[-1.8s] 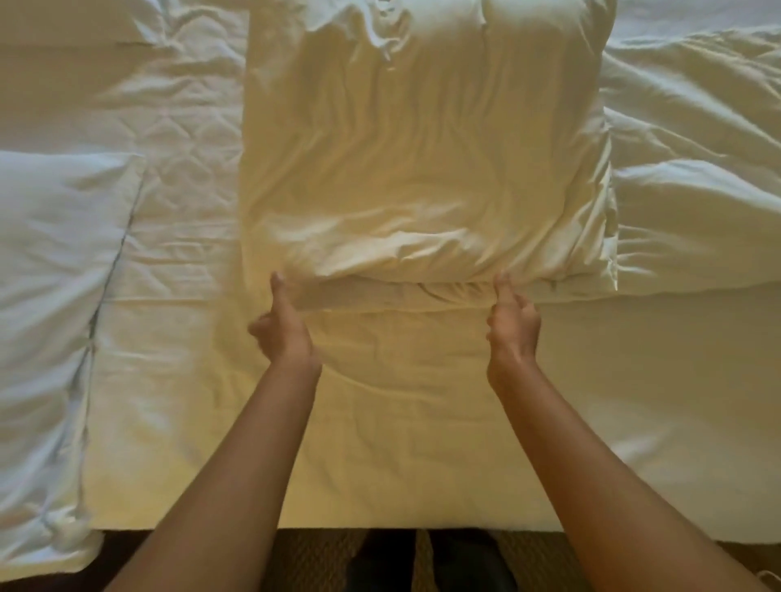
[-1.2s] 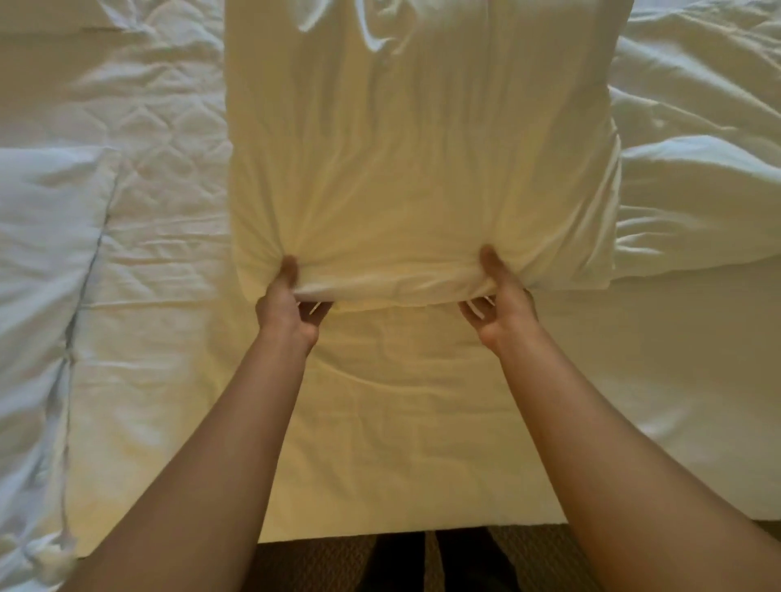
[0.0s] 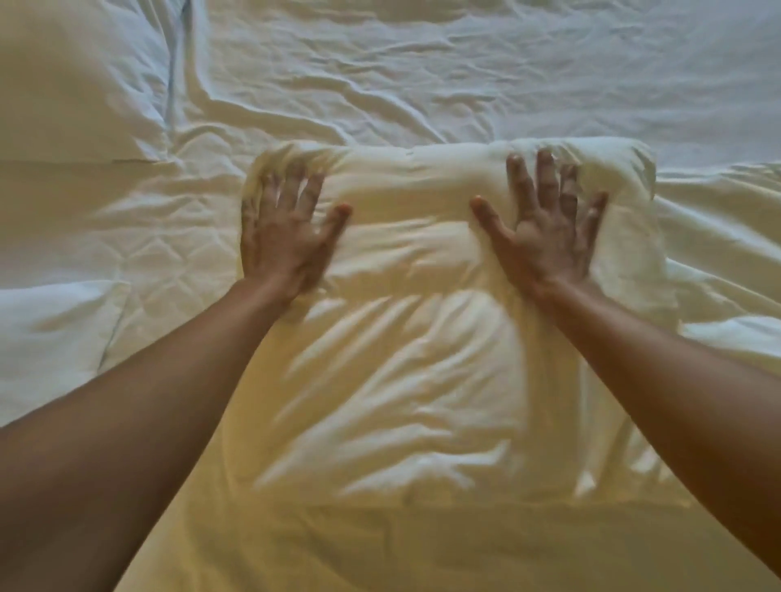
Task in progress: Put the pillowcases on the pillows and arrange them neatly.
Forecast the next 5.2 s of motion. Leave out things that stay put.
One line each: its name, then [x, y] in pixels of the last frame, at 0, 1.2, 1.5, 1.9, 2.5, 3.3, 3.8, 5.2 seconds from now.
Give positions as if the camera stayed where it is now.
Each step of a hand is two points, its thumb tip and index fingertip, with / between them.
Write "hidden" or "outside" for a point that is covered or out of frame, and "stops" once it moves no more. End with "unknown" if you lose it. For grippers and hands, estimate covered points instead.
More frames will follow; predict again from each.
cream duvet: [500, 317] [490, 326] [527, 319] [530, 319] [515, 304] [504, 296] [561, 279] [561, 279]
left hand: [343, 204]/[318, 164] [325, 221]/[298, 188] [359, 266]/[345, 229] [276, 365]/[256, 326] [300, 434]/[272, 392] [349, 438]/[367, 437] [399, 585]/[388, 564] unknown
right hand: [478, 202]/[515, 154] [532, 180]/[567, 154] [422, 246]/[433, 207] [567, 333]/[590, 288] [547, 409]/[558, 359] [473, 443]/[468, 441] [521, 571]/[509, 559] unknown

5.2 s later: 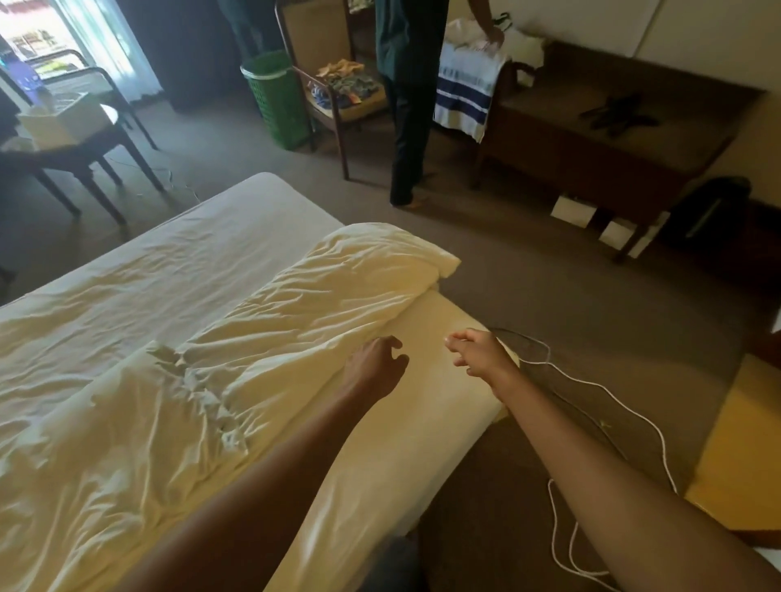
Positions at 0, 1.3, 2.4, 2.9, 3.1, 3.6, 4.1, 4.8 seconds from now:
cream duvet: [207, 397] [207, 397] [360, 242] [369, 253] [369, 251] [371, 244] [350, 244] [259, 304]
left hand: [405, 355]/[400, 344] [451, 233]/[440, 229] [415, 227]/[411, 219] unknown
right hand: [444, 338]/[445, 339] [487, 211]/[489, 217] [413, 225]/[424, 227] [408, 257]/[405, 265] [410, 260]/[407, 271] [410, 254]/[407, 272] [403, 240]/[404, 240] [315, 276]/[318, 248]

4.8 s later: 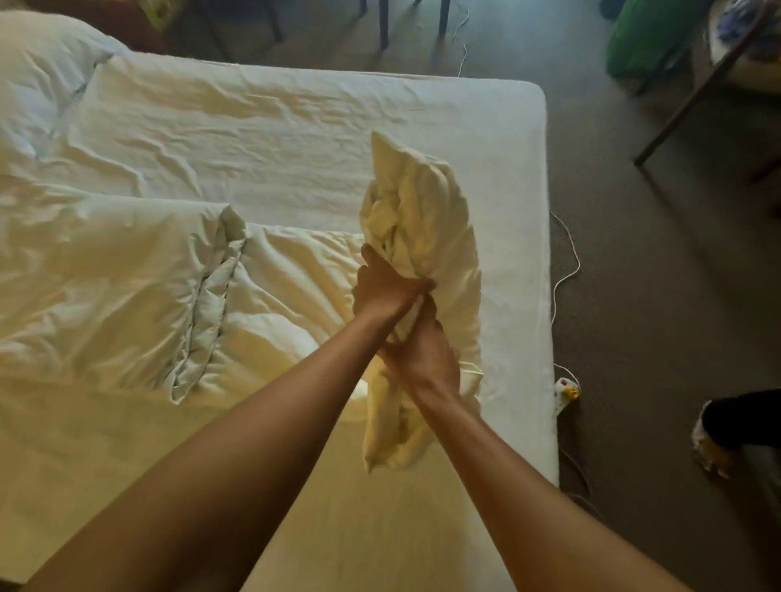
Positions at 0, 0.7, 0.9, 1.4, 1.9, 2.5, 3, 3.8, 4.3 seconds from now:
cream duvet: [256, 305] [226, 304] [209, 289] [191, 291] [205, 304] [203, 293] [202, 297] [191, 304] [192, 315]
left hand: [437, 278]/[372, 251] [376, 264]/[342, 237] [318, 250]/[311, 229] [208, 250]/[213, 250] [224, 254]/[231, 259] [203, 341]/[216, 326] [187, 345]/[196, 339] [177, 375]/[173, 370] [223, 383]/[228, 384]
right hand: [367, 334]/[427, 288] [329, 351]/[366, 314] [276, 329]/[307, 298] [161, 304]/[192, 277] [210, 288]/[215, 294] [243, 220]/[234, 195] [217, 240]/[221, 227] [250, 362]/[244, 357] [316, 388]/[319, 389]

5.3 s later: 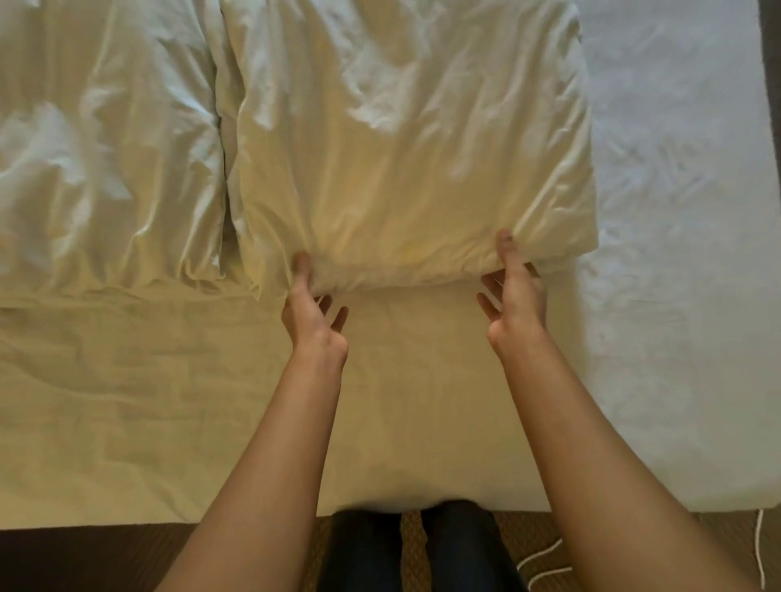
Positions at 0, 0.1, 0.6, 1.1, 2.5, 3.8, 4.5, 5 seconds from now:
cream duvet: [262, 146] [264, 142] [260, 82] [262, 102] [58, 122] [8, 131] outside outside
left hand: [315, 253]/[318, 271] [305, 245]/[310, 264] [370, 129]/[344, 109] outside outside outside outside outside
right hand: [494, 233]/[492, 252] [511, 227]/[505, 243] [454, 112]/[484, 96] outside outside outside outside outside

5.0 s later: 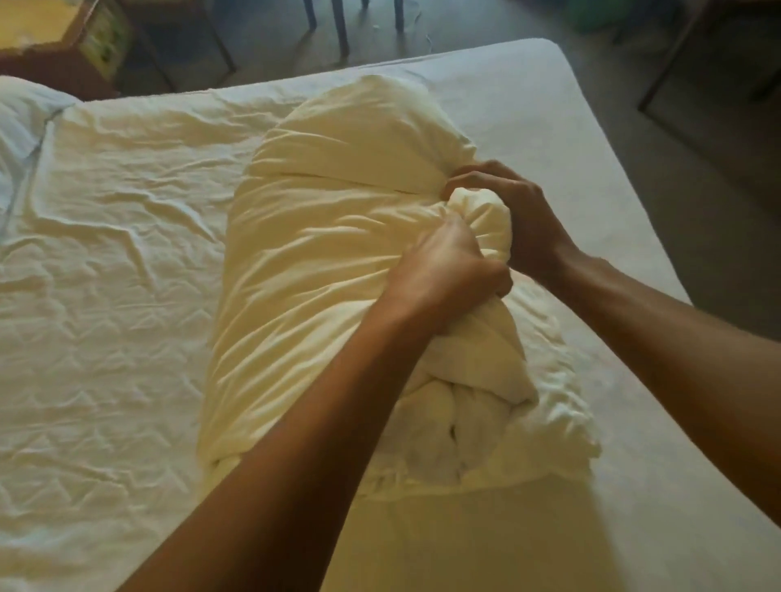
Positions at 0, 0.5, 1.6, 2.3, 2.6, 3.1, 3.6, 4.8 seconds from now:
cream duvet: [384, 293] [465, 316] [462, 325] [452, 320] [448, 319] [443, 333] [451, 346] [462, 337]
left hand: [516, 281]/[483, 232] [496, 277]/[472, 232] [442, 277]/[417, 240] [437, 283]/[414, 254] [417, 212]/[389, 184] [415, 237]/[393, 217] [406, 241]/[379, 215] [386, 428]/[397, 412]
right hand: [461, 221]/[448, 201] [568, 281]/[543, 262] [492, 278]/[514, 247] [481, 282]/[501, 260] [442, 211]/[462, 184] [444, 238]/[463, 218] [461, 258]/[478, 234] [540, 394]/[511, 386]

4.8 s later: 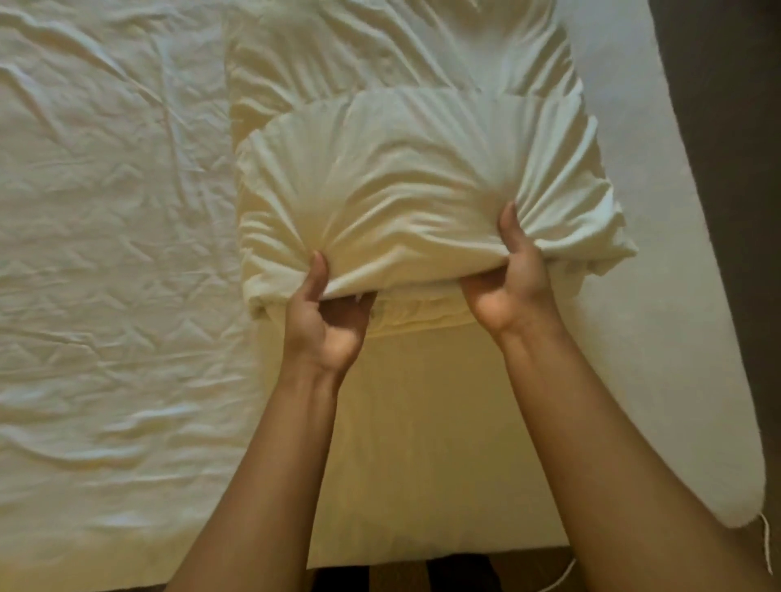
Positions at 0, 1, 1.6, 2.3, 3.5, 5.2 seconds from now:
cream duvet: [415, 159] [418, 174] [405, 183] [414, 162] [400, 169] [399, 164]
left hand: [329, 254]/[344, 244] [268, 260]/[276, 281] [256, 278]/[267, 284] [414, 222]/[393, 178] [353, 131]/[318, 96] [330, 71]/outside
right hand: [494, 209]/[468, 210] [536, 221]/[542, 247] [521, 270]/[515, 273] [430, 202]/[461, 162] [429, 101]/[458, 69] [408, 96]/outside

